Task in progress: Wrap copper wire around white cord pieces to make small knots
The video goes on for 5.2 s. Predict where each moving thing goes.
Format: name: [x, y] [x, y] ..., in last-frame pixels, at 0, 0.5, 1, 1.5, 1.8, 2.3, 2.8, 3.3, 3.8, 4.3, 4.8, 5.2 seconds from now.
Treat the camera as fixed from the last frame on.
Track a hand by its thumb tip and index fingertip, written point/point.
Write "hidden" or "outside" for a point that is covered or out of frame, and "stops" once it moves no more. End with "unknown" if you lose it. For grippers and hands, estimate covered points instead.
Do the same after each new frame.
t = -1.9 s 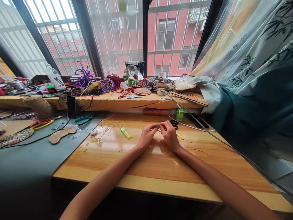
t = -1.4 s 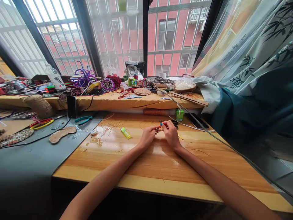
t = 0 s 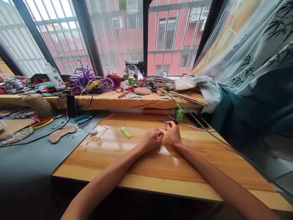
long white cord piece: hidden hidden hidden [111, 148] [111, 148] [111, 148] [111, 148] [111, 148] [106, 135] [150, 141] [157, 133] [158, 130]
small knotted white cord piece: [165, 128] [163, 129] [154, 124] [154, 127] [156, 128] [155, 133] stops
left hand: [162, 135]/[163, 138] [157, 130]/[159, 134] [150, 122]/[152, 125] [153, 125]/[156, 127] [154, 127]/[155, 129] [155, 129]/[153, 130] [154, 128]/[153, 129] [129, 123]/[128, 122] [129, 127]/[127, 125] [151, 121]/[149, 119] [156, 126]/[155, 129] [153, 129]/[152, 133]
right hand: [166, 121]/[165, 124] [164, 122]/[163, 124] [158, 125]/[153, 122] [159, 127]/[155, 128] [159, 128]/[158, 131] [157, 132]/[157, 135] [157, 131]/[157, 134] [158, 129]/[156, 129] [160, 126]/[157, 122] [151, 133]/[148, 135] [155, 128]/[152, 135] [159, 131]/[155, 133]

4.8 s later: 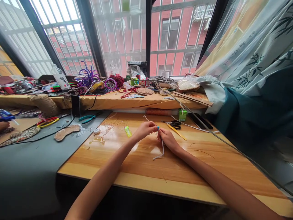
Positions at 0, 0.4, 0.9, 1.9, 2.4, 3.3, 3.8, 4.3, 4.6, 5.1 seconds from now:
long white cord piece: [160, 133] [160, 130] [161, 123] [156, 131] [150, 128] [167, 119] [165, 119] stops
small knotted white cord piece: [157, 133] [157, 133] [157, 133] [157, 133] [157, 133] [157, 133] [157, 133] [159, 126] stops
left hand: [158, 127]/[157, 129] [155, 130]/[154, 133] [143, 121]/[148, 118] [150, 122]/[151, 124] [140, 116]/[141, 117] [136, 115]/[138, 116] [152, 127]/[154, 128] [138, 124]/[140, 124] [149, 123]/[150, 121] [154, 130]/[157, 132]
right hand: [157, 128]/[155, 135] [161, 132]/[158, 133] [164, 125]/[162, 125] [156, 132]/[155, 137] [156, 137]/[153, 137] [169, 121]/[165, 126] [162, 131]/[160, 132] [164, 124]/[163, 125] [163, 124]/[163, 125] [161, 127]/[157, 125]

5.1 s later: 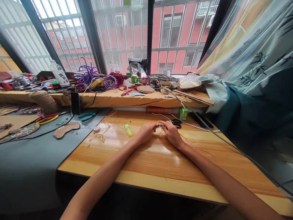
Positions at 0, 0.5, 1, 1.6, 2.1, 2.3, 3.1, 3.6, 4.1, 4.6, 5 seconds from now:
long white cord piece: [165, 117] [165, 118] [166, 118] [166, 117] [166, 117] [167, 117] [173, 115] [179, 109] [207, 132] [203, 136] [203, 136]
small knotted white cord piece: [159, 125] [158, 132] [159, 130] [157, 124] [157, 124] [159, 122] hidden hidden hidden hidden hidden
spool of copper wire: [159, 110] [159, 110] [159, 110] [159, 110] [159, 110] [159, 110] [160, 112] [140, 100] [151, 112] [152, 113] [153, 114]
left hand: [155, 128]/[158, 130] [156, 128]/[155, 131] [158, 129]/[157, 132] [155, 124]/[157, 126] [155, 124]/[156, 123] [155, 124]/[156, 123] [151, 115]/[151, 111] [133, 103]/[134, 94] [146, 109]/[143, 110] [145, 115]/[145, 110] [144, 115]/[146, 111]
right hand: [162, 125]/[158, 123] [160, 128]/[160, 132] [161, 128]/[161, 132] [159, 127]/[157, 125] [160, 127]/[160, 133] [163, 126]/[162, 130] [175, 127]/[170, 124] [184, 117]/[178, 115] [211, 135]/[203, 131] [177, 123]/[174, 122] [180, 120]/[175, 117]

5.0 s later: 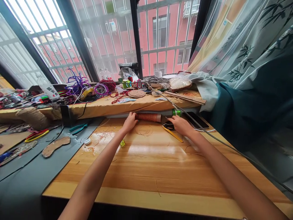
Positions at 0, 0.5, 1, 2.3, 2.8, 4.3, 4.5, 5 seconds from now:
black-handled scissors: [168, 125] [168, 125] [167, 125] [152, 117] [149, 117] [149, 115] [152, 112] [162, 106]
left hand: [137, 121]/[138, 117] [135, 118]/[137, 118] [133, 107]/[133, 108] [136, 84]/[135, 85] [136, 84]/[134, 85] [133, 84]/[134, 84] [137, 89]/[138, 90] [144, 120]/[144, 122]
right hand: [173, 123]/[168, 120] [175, 122]/[174, 124] [171, 126]/[169, 125] [152, 118]/[155, 114] [151, 118]/[154, 117] [150, 117]/[155, 116] [152, 114]/[159, 115] [161, 107]/[166, 112]

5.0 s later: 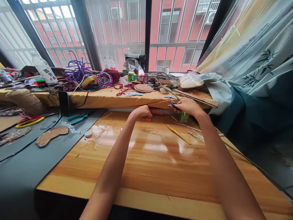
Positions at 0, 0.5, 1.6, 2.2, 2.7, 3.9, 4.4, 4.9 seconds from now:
black-handled scissors: [174, 104] [177, 107] [170, 114] [164, 117] [161, 114] [167, 113] stops
left hand: [151, 117]/[151, 119] [142, 114]/[143, 112] [146, 117]/[150, 115] [151, 98]/[152, 99] [155, 88]/[158, 88] [143, 120]/[146, 119] [150, 115]/[149, 114] [153, 97]/[155, 100]
right hand: [171, 106]/[176, 112] [175, 108]/[180, 115] [169, 117]/[177, 122] [166, 119]/[170, 120] [160, 118]/[166, 115] [169, 115]/[173, 118] stops

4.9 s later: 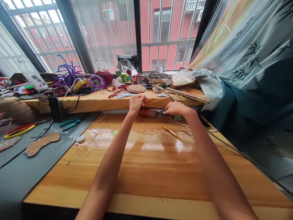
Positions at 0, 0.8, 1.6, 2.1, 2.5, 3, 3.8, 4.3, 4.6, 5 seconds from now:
black-handled scissors: [160, 112] [159, 114] [155, 114] [155, 115] [160, 114] [154, 116] [166, 111] stops
left hand: [145, 96]/[147, 100] [147, 74]/[153, 75] [146, 71]/[153, 71] [145, 71]/[152, 71] [143, 72]/[150, 71] [143, 70]/[151, 70] [136, 118]/[135, 120] [133, 132]/[133, 131] [145, 120]/[141, 119] [146, 108]/[148, 111]
right hand: [162, 115]/[168, 115] [159, 116]/[165, 110] [157, 117]/[160, 113] [157, 118]/[160, 116] [160, 119]/[165, 113] [156, 118]/[158, 116] [163, 113]/[172, 115] stops

